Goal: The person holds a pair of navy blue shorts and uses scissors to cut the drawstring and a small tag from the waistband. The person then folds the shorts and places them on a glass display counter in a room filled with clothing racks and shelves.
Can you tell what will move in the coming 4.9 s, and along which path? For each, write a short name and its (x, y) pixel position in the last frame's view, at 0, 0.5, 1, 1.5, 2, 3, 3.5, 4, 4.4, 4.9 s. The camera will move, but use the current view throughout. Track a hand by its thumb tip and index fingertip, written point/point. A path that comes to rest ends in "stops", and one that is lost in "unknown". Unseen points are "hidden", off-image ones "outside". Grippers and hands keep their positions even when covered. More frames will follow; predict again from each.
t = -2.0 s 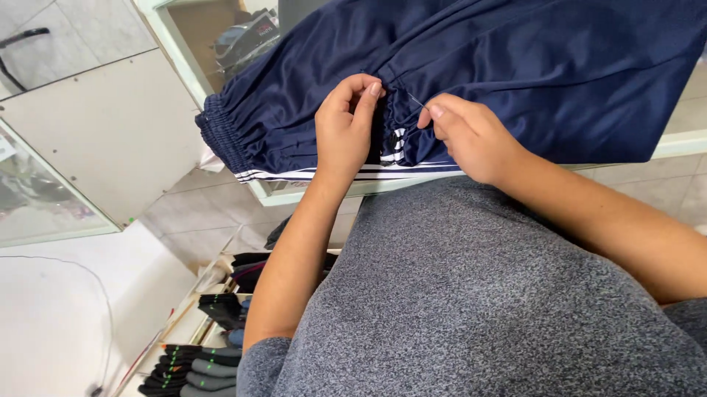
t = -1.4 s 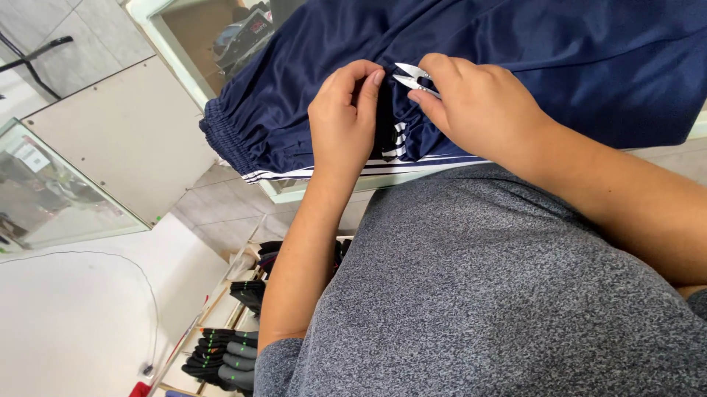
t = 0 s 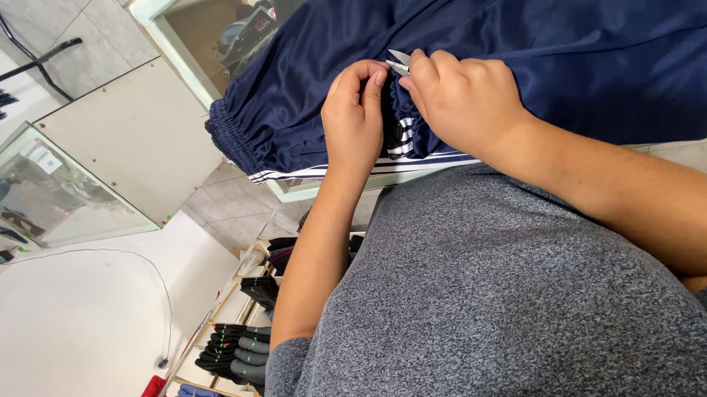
navy track pants with white stripes: (453, 44) (453, 47) (453, 41) (460, 59) (460, 58) (419, 54) (420, 75) stops
black-handled thread snips: (405, 66) (402, 66) (409, 64) (417, 101) (407, 98) (395, 80) (418, 80) (435, 85) (445, 85) (448, 85)
left hand: (377, 73)/(382, 74) (379, 73)/(383, 75) (378, 71)/(383, 73) (378, 70)/(385, 70) (372, 78)/(376, 82) (373, 86)/(376, 89) (342, 90)/(345, 87) (317, 161)/(305, 165) (215, 126)/(216, 127) (206, 82)/(214, 98)
right hand: (405, 79)/(418, 55) (402, 78)/(416, 58) (408, 76)/(431, 65) (418, 82)/(413, 109) (410, 83)/(407, 108) (402, 77)/(409, 94) (427, 81)/(432, 92) (435, 80)/(437, 90) (441, 76)/(441, 87) (444, 75)/(443, 88)

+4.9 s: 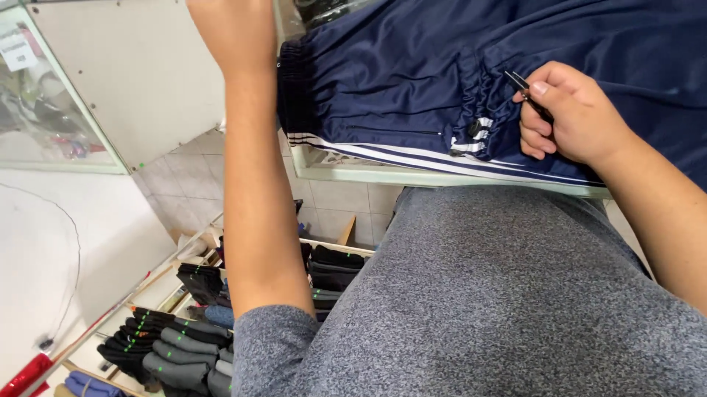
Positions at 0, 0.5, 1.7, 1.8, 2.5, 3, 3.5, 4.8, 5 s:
navy track pants with white stripes: (497, 83) (497, 84) (510, 64) (509, 62) (484, 63) (485, 75) stops
black-handled thread snips: (529, 96) (523, 92) (475, 105) (484, 111) (542, 158) (549, 180) (576, 199) (566, 171) (569, 172)
left hand: (323, 1)/(319, 23) (457, 70)/(444, 38) (452, 59)/(457, 58) (457, 65)/(463, 65) (505, 112)/(512, 113) (531, 140)/(534, 136) (544, 155)/(547, 155) stops
right hand: (529, 85)/(523, 98) (529, 84)/(521, 96) (483, 91)/(471, 112) (491, 96)/(476, 116) (552, 143)/(531, 156) (566, 165)/(538, 168) (595, 190)/(560, 195) (581, 161)/(555, 176) (580, 160)/(555, 176)

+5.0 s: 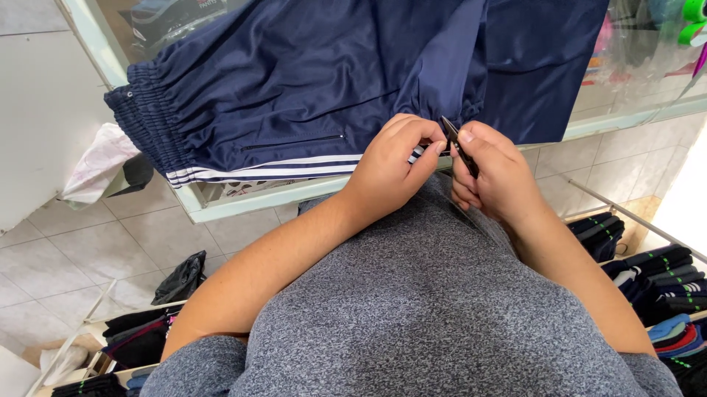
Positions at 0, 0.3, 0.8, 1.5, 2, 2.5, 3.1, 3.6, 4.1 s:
navy track pants with white stripes: (370, 77) (374, 75) (400, 67) (405, 68) (397, 72) (397, 72) (404, 69) (414, 80) (421, 88)
black-handled thread snips: (460, 147) (464, 151) (460, 159) (465, 149) (444, 142) (419, 107) (422, 114) (438, 147) (458, 155)
left hand: (442, 140)/(441, 139) (416, 129)/(420, 125) outside (359, 80)/(355, 70) (355, 71)/(344, 51) (385, 91)/(379, 77) (375, 79)/(375, 79) (409, 98)/(411, 101) (442, 111)/(445, 111)
right hand: (465, 135)/(451, 153) (471, 138)/(452, 158) (462, 150)/(456, 167) (469, 134)/(453, 149) (447, 131)/(433, 142) (391, 119)/(410, 112) (399, 122)/(406, 120) (441, 130)/(419, 159) (460, 141)/(442, 167)

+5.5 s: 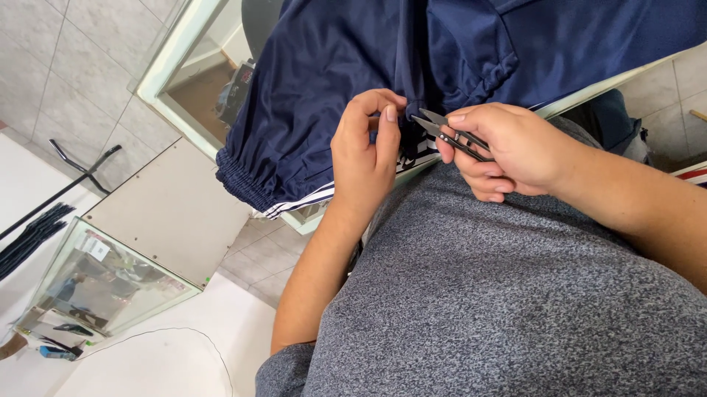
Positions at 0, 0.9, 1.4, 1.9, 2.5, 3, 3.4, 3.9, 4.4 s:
navy track pants with white stripes: (431, 72) (423, 69) (422, 68) (405, 76) (405, 76) (405, 76) (405, 76) (405, 76) (409, 88)
black-handled thread snips: (451, 133) (429, 113) (426, 113) (429, 134) (464, 101) (465, 97) (466, 92) (456, 83) (545, 40)
left hand: (387, 106)/(392, 110) (386, 107)/(389, 110) (382, 106)/(387, 110) (344, 104)/(353, 108) (181, 89)/(186, 89) (214, 99)/(218, 94) (198, 102)/(187, 86) (268, 141)/(250, 133) (397, 125)/(380, 120)
right hand: (451, 122)/(444, 157) (430, 101)/(423, 137) (425, 101)/(421, 131) (428, 122)/(430, 152) (459, 88)/(461, 121) (458, 84)/(460, 120) (461, 77)/(464, 117) (450, 89)/(460, 114) (485, 63)/(527, 62)

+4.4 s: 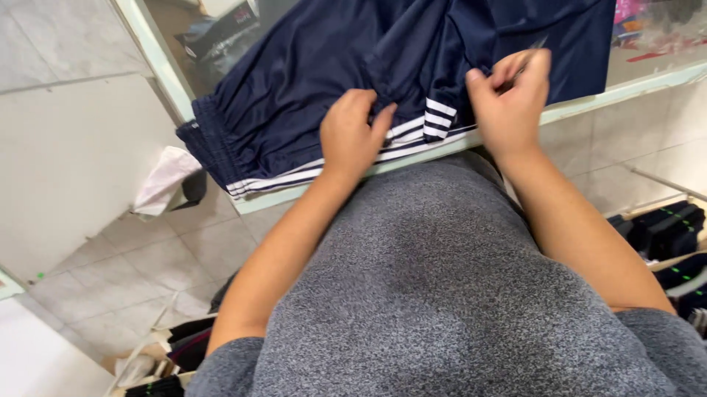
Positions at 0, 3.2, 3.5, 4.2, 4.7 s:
navy track pants with white stripes: (409, 77) outside outside (377, 57) (375, 47)
black-handled thread snips: (525, 63) hidden hidden outside outside
left hand: (392, 106)/(375, 98) (507, 92)/(501, 60) (493, 100)/(485, 72) (240, 141)/(183, 149) (241, 144)/(216, 148)

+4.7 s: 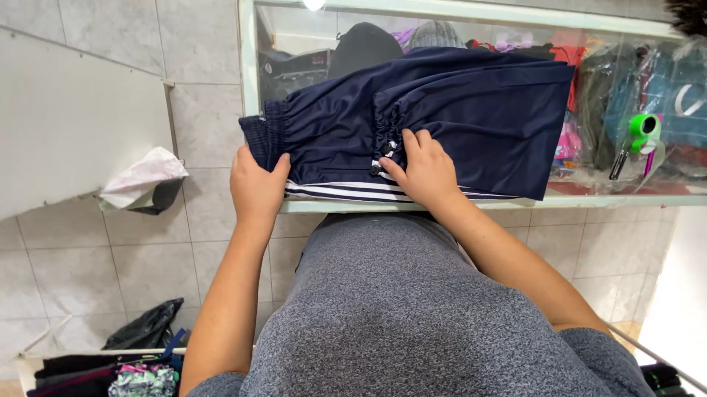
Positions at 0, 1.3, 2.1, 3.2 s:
navy track pants with white stripes: (414, 121) (531, 111) (538, 125) (538, 122)
left hand: (285, 157)/(261, 153) (574, 161)/(572, 132) (555, 129)/(567, 116) (512, 127)/(509, 98)
right hand: (383, 161)/(405, 134) (565, 128)/(523, 128) (560, 172)/(565, 154) (525, 165)/(544, 131)

